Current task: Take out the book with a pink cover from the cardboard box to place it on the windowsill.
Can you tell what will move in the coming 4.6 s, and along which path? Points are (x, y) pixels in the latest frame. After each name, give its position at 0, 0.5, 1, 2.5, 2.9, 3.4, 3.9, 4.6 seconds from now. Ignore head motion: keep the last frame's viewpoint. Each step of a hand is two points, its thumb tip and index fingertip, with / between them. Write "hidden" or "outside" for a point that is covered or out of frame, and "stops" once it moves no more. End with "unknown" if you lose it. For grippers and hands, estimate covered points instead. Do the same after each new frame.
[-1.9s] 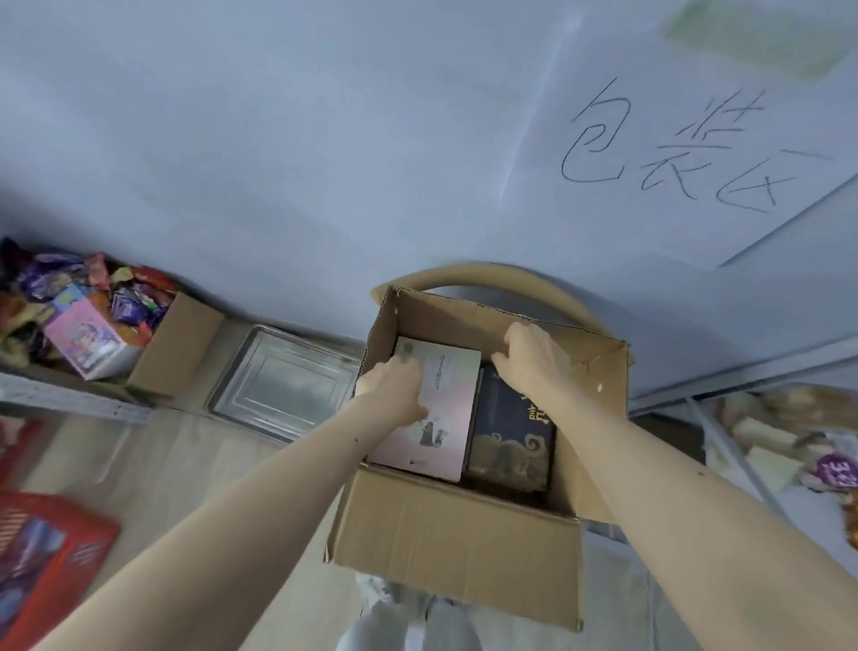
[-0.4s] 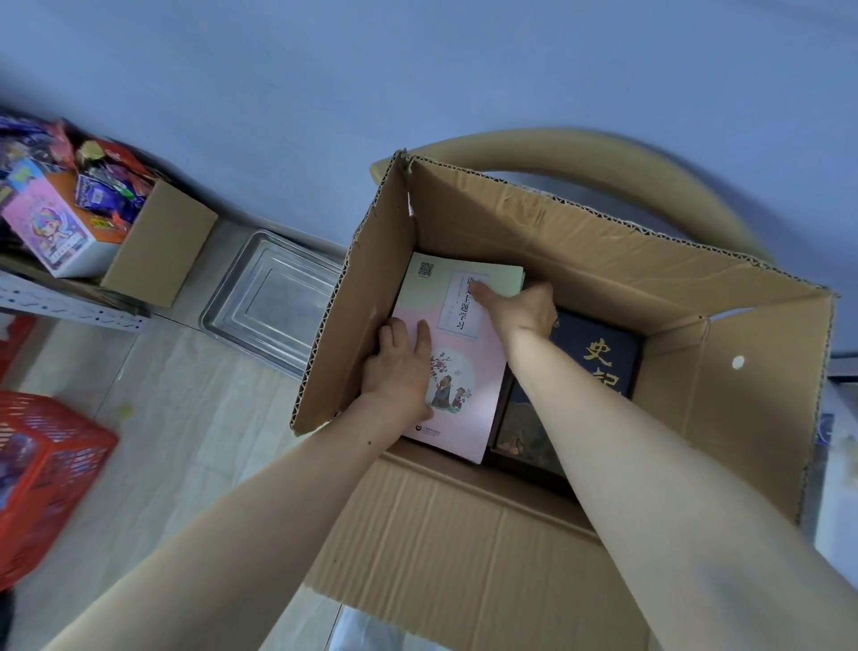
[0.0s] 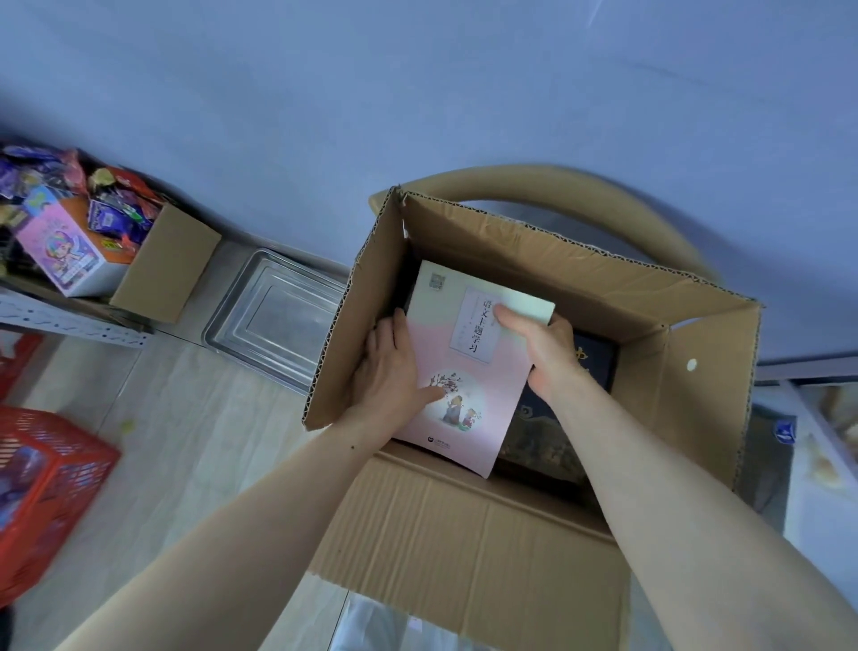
pink-covered book stack: (466, 365) (497, 371) (455, 342) hidden hidden hidden hidden hidden
left hand: (449, 388)/(394, 307) (475, 391)/(431, 349) (426, 398)/(341, 318) unknown
right hand: (491, 315)/(500, 311) (554, 320)/(547, 306) (558, 158)/(503, 156) unknown

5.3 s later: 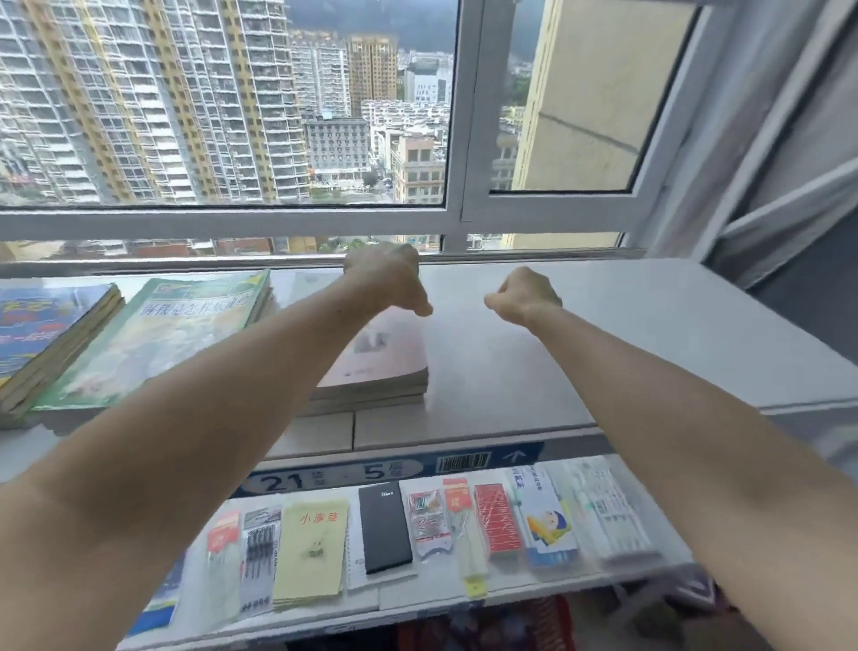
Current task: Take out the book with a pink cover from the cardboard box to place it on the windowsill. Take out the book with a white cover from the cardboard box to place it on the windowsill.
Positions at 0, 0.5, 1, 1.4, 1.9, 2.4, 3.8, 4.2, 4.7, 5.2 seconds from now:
left hand: (428, 306)/(394, 285) outside/(850, 487) unknown
right hand: (494, 301)/(505, 301) outside unknown

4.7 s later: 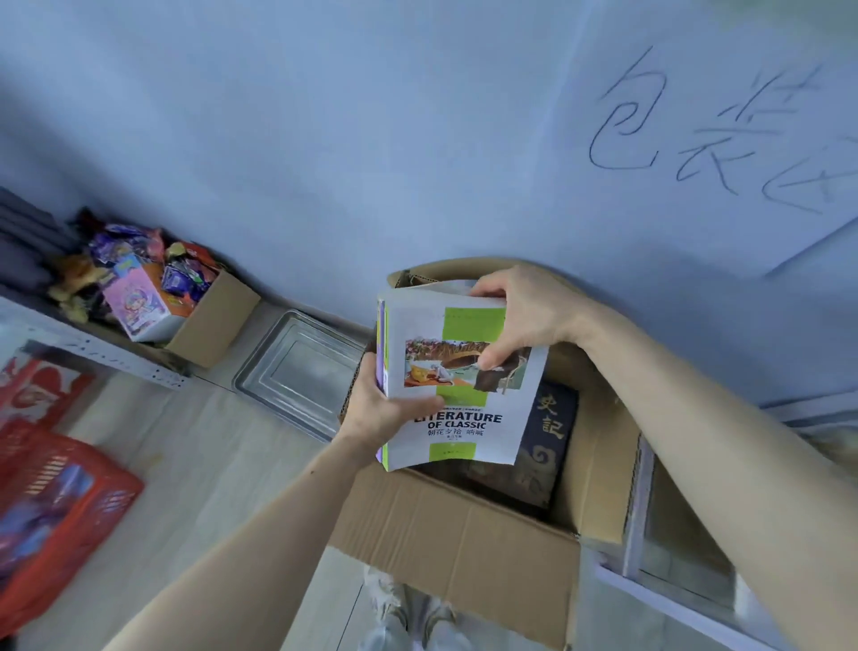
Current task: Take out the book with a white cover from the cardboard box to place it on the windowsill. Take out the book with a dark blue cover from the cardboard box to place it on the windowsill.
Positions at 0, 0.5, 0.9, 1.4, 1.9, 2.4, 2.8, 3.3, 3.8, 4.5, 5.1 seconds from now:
white and green Literature book stack: (456, 381) outside hidden hidden hidden hidden hidden hidden hidden hidden hidden
left hand: (441, 408)/(401, 364) outside unknown
right hand: (476, 366)/(464, 305) outside unknown

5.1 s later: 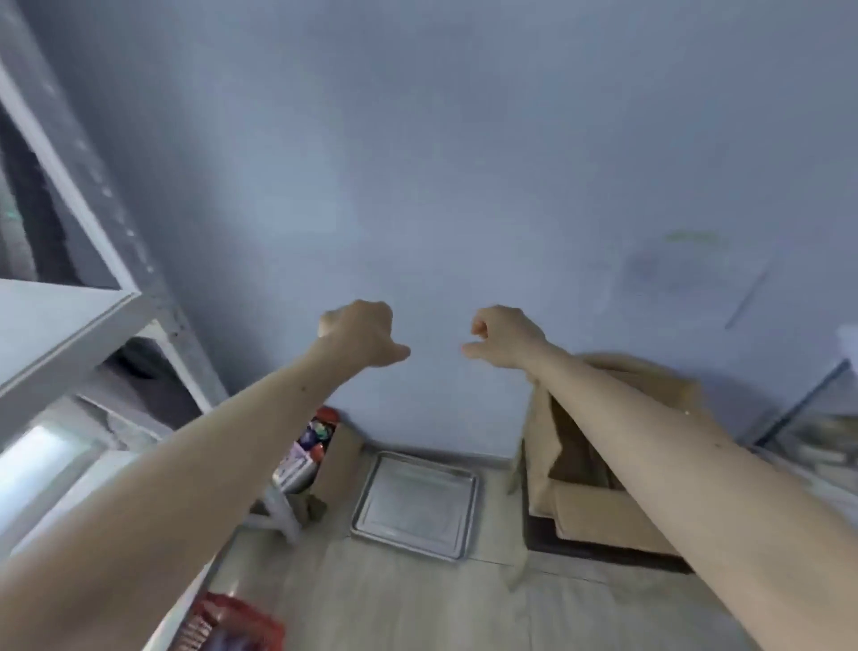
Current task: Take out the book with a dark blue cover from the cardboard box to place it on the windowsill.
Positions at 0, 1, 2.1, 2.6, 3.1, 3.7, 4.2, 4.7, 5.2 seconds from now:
dark blue book stack with gold lettering: hidden (660, 453) (649, 476) (652, 472) (641, 436) (571, 366) (163, 393) outside outside
left hand: (400, 344)/(372, 341) (630, 456)/(615, 453) (648, 480)/(610, 480) (656, 468)/(625, 473) (643, 433)/(612, 440) (564, 382)/(549, 385) (169, 404)/(148, 411) outside outside
right hand: (461, 348)/(469, 336) (665, 444)/(666, 439) (662, 471)/(656, 447) (663, 465)/(657, 443) (636, 401)/(640, 430) (543, 339)/(550, 348) (107, 332)/(145, 343) outside outside

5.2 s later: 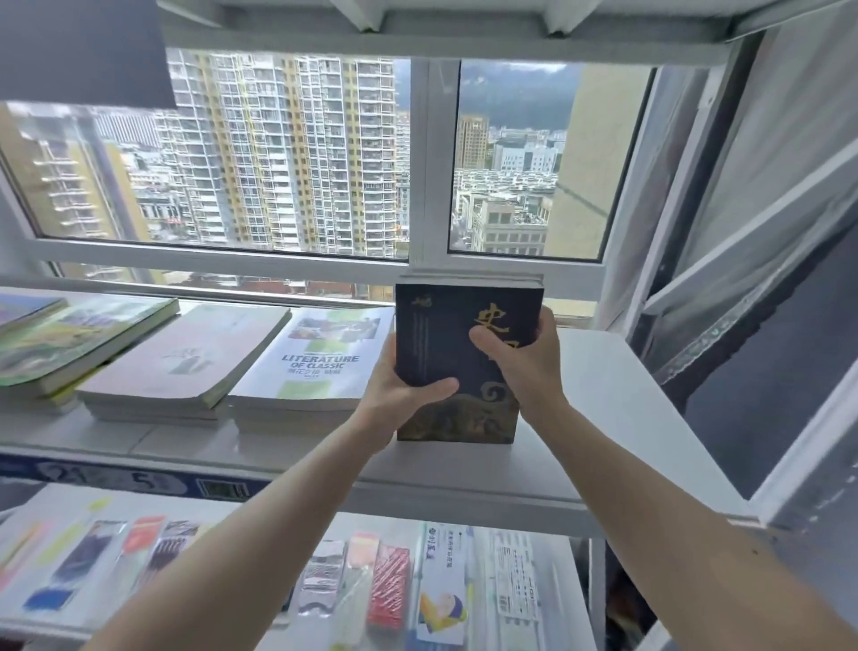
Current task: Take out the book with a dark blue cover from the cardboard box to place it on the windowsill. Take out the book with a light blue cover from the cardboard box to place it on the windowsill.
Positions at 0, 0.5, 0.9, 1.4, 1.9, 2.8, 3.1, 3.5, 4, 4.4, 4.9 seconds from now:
dark blue book stack with gold lettering: (464, 360) (463, 355) (462, 351) (451, 378) (453, 378) (445, 378) stops
left hand: (461, 386)/(426, 332) (466, 390)/(431, 348) (466, 345)/(433, 360) (451, 367)/(411, 362) (450, 371)/(429, 356) outside unknown
right hand: (469, 325)/(507, 300) (478, 314)/(488, 306) (457, 298)/(466, 330) (445, 329)/(471, 357) (467, 330)/(494, 352) outside unknown

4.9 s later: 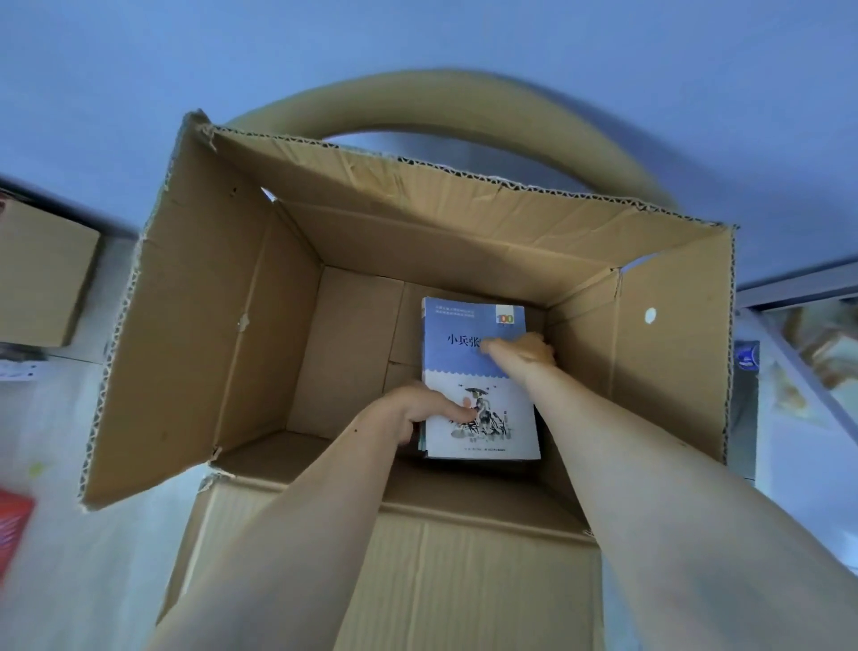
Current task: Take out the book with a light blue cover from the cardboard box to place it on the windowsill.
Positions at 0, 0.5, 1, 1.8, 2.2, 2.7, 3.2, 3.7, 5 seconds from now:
light blue and white book stack: (477, 380) (410, 370) hidden hidden hidden hidden hidden hidden hidden
left hand: (478, 423)/(468, 408) (396, 461)/(403, 417) unknown
right hand: (475, 343)/(514, 347) (396, 239)/(446, 301) unknown

